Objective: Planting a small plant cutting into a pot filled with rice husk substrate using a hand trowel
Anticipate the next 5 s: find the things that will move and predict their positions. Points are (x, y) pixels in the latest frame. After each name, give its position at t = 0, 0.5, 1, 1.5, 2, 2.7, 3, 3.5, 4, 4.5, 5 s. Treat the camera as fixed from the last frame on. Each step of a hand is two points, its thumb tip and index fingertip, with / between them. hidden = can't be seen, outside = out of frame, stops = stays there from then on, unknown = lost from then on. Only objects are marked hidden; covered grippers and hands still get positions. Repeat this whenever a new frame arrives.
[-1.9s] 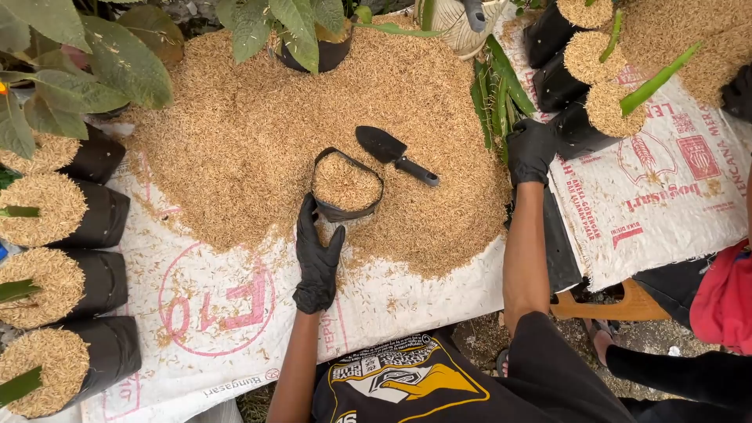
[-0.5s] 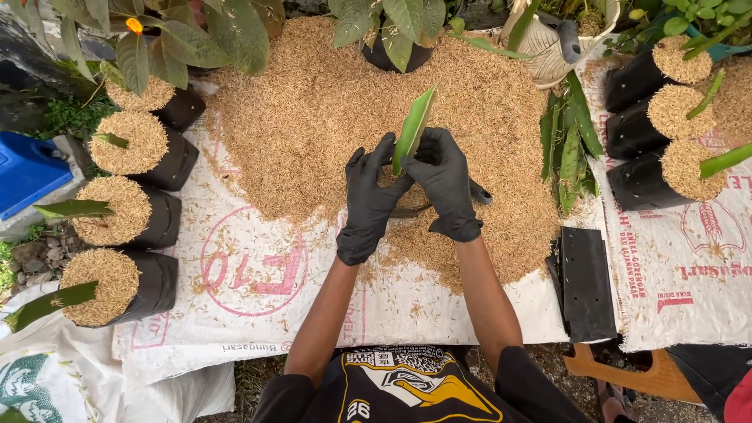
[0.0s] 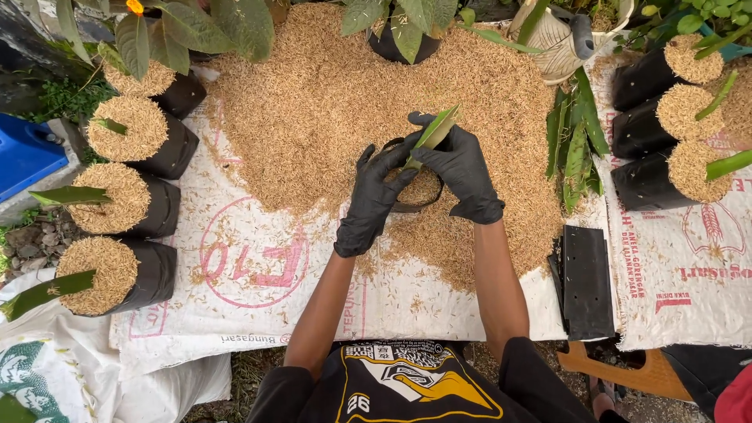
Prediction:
green cactus cutting: (431, 137) (429, 135) (446, 133) (421, 162) (409, 164) (411, 170) (413, 168) (411, 169) (416, 157) (411, 171) (405, 171)
left hand: (421, 168)/(415, 142) (425, 174)/(412, 140) (401, 169)/(393, 141) (414, 213)/(367, 139) (414, 213)/(375, 146) (412, 215)/(380, 151) (412, 209)/(380, 152) (404, 209)/(381, 154) (407, 206)/(379, 155) (413, 211)/(381, 152) (409, 213)/(374, 154)
right hand: (404, 152)/(414, 119) (407, 139)/(425, 112) (429, 138)/(450, 117) (403, 171)/(421, 145) (391, 175)/(403, 154) (395, 176)/(400, 162) (391, 172)/(404, 153) (396, 178)/(403, 159) (393, 165)/(416, 148) (392, 181)/(398, 160) (385, 182)/(391, 161)

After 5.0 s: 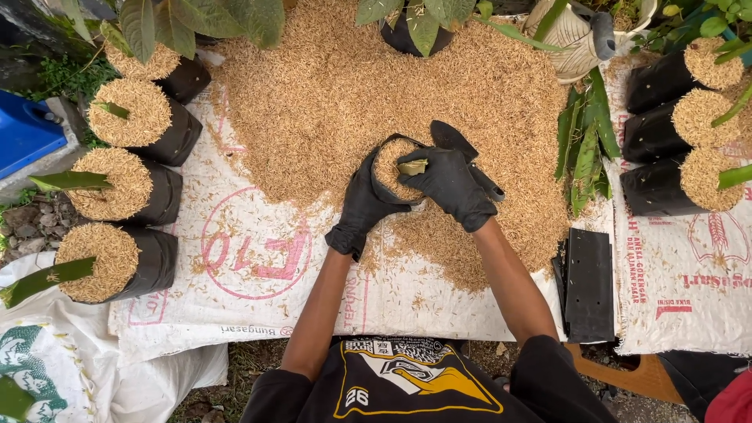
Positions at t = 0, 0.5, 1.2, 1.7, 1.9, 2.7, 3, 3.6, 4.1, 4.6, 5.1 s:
black hand trowel: (464, 154) (464, 154) (464, 154) (464, 154) (464, 154) (464, 154) (464, 154) (503, 136) (429, 107) (458, 127) (458, 154)
left hand: (414, 211)/(381, 148) (418, 208)/(386, 144) (416, 206)/(385, 145) (415, 205)/(387, 144) (417, 204)/(380, 142) (417, 201)/(383, 143) (418, 204)/(382, 143) (418, 203)/(381, 141) (420, 203)/(382, 141) (408, 195)/(394, 152) (412, 172)/(409, 151)
right hand: (392, 179)/(399, 158) (394, 176)/(401, 162) (397, 175)/(403, 158) (400, 169)/(410, 158) (395, 169)/(401, 156) (396, 171)/(405, 151) (420, 175)/(437, 126) (530, 144)/(531, 131) (438, 109)/(429, 96) (488, 148)/(485, 120) (494, 175)/(491, 148)

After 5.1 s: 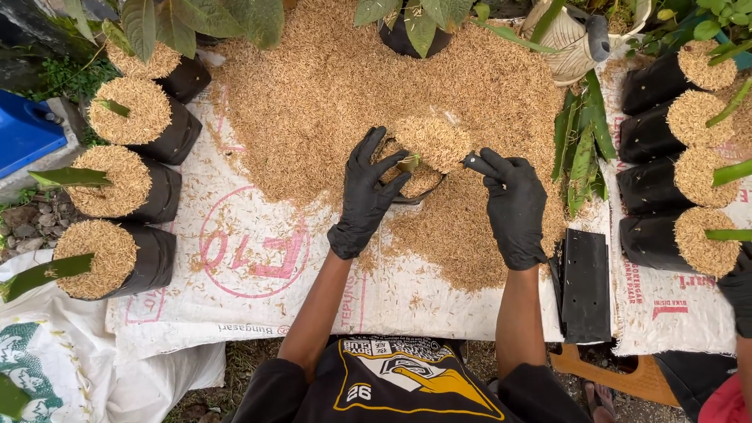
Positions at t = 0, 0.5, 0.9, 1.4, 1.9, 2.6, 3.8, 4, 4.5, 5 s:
black hand trowel: (456, 154) (482, 197) (466, 164) (477, 192) (487, 186) (491, 114) (494, 152) (483, 129) (472, 130) (491, 159)
left hand: (410, 171)/(407, 151) (393, 171)/(395, 156) (383, 162)/(391, 140) (392, 191)/(391, 159) (385, 158)/(395, 138) (408, 174)/(403, 151) stops
right hand: (491, 175)/(488, 148) (524, 210)/(519, 184) (514, 179)/(517, 159) (523, 213)/(511, 185) (524, 189)/(519, 163) (461, 172)/(465, 149) (434, 152)/(447, 140) (434, 128)/(447, 120) (424, 127)/(436, 124) (428, 147)/(434, 150)

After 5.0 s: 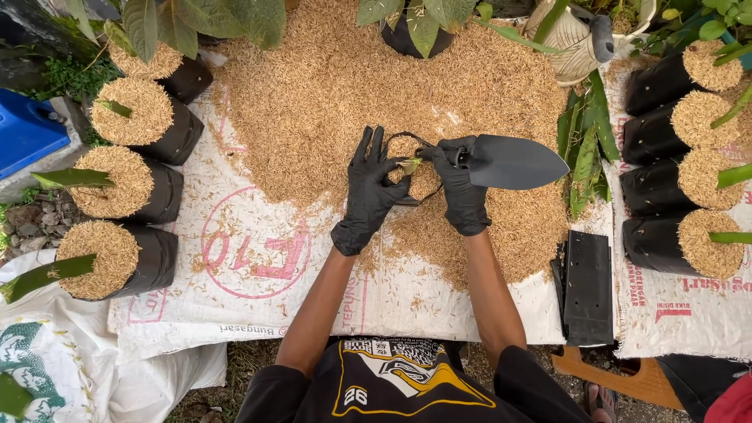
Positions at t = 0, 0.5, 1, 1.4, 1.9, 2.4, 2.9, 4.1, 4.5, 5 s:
black hand trowel: (493, 161) (481, 186) (483, 166) (494, 156) (486, 133) (505, 172) (475, 184) (484, 187) (482, 134) (502, 136)
left hand: (411, 171)/(408, 153) (411, 172)/(410, 153) (410, 172)/(406, 153) (410, 172)/(407, 154) (409, 173)/(405, 153) (409, 171)/(405, 150) (410, 173)/(406, 153) (395, 158)/(383, 123) (393, 150)/(391, 128) (401, 141)/(398, 117)
right hand: (430, 149)/(436, 152) (422, 164)/(429, 164) (434, 156)/(442, 154) (450, 141)/(455, 137) (468, 126)/(471, 120) (484, 166)/(483, 156) (471, 177)/(467, 163) (485, 179)/(473, 161) (498, 133)/(483, 113) (503, 138)/(489, 115)

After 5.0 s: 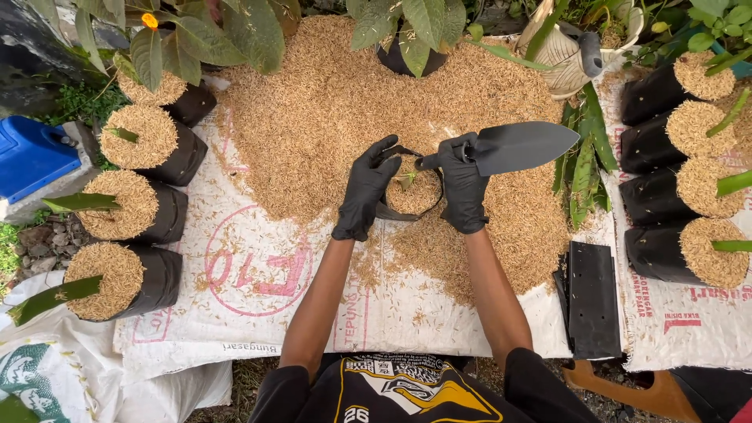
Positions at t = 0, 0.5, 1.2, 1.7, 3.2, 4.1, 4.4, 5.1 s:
black hand trowel: (499, 150) (489, 160) (480, 208) (475, 196) (487, 151) (473, 197) (508, 170) (475, 131)
left hand: (399, 158)/(396, 135) (404, 163)/(406, 148) (402, 163)/(404, 149) (406, 162)/(408, 145) (397, 169)/(392, 140) (395, 186)/(386, 152) (396, 176)/(391, 150) (396, 158)/(386, 129)
right hand: (500, 152)/(485, 130) (496, 160)/(482, 137) (470, 195)/(461, 177) (452, 188)/(452, 176) (443, 149)/(461, 134) (437, 179)/(449, 167) (463, 161)/(475, 148) (455, 132)/(461, 118)

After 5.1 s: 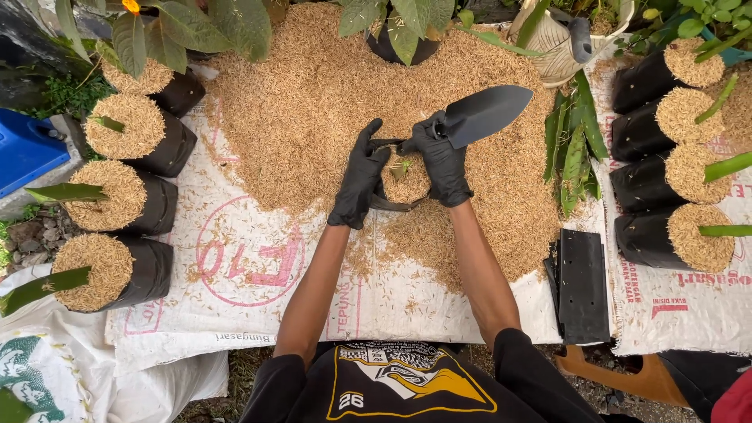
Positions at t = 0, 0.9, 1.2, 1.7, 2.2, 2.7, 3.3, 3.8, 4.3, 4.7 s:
black hand trowel: (468, 122) (490, 159) (474, 176) (467, 199) (473, 197) (481, 167) (492, 142) (418, 119) (454, 120) (461, 117)
left hand: (388, 150)/(378, 120) (390, 150)/(383, 125) (388, 165)/(379, 138) (386, 185)/(370, 149) (379, 187)/(372, 164) (382, 177)/(376, 151) (383, 160)/(376, 138) (410, 221)/(367, 165) stops
right hand: (448, 123)/(454, 109) (438, 148)/(449, 137) (455, 168)/(439, 149) (443, 189)/(420, 171) (420, 191)/(436, 171) (442, 170)/(456, 159) (451, 130)/(454, 140) (425, 147)/(434, 126) (467, 117)/(475, 95) (474, 116)/(475, 110)

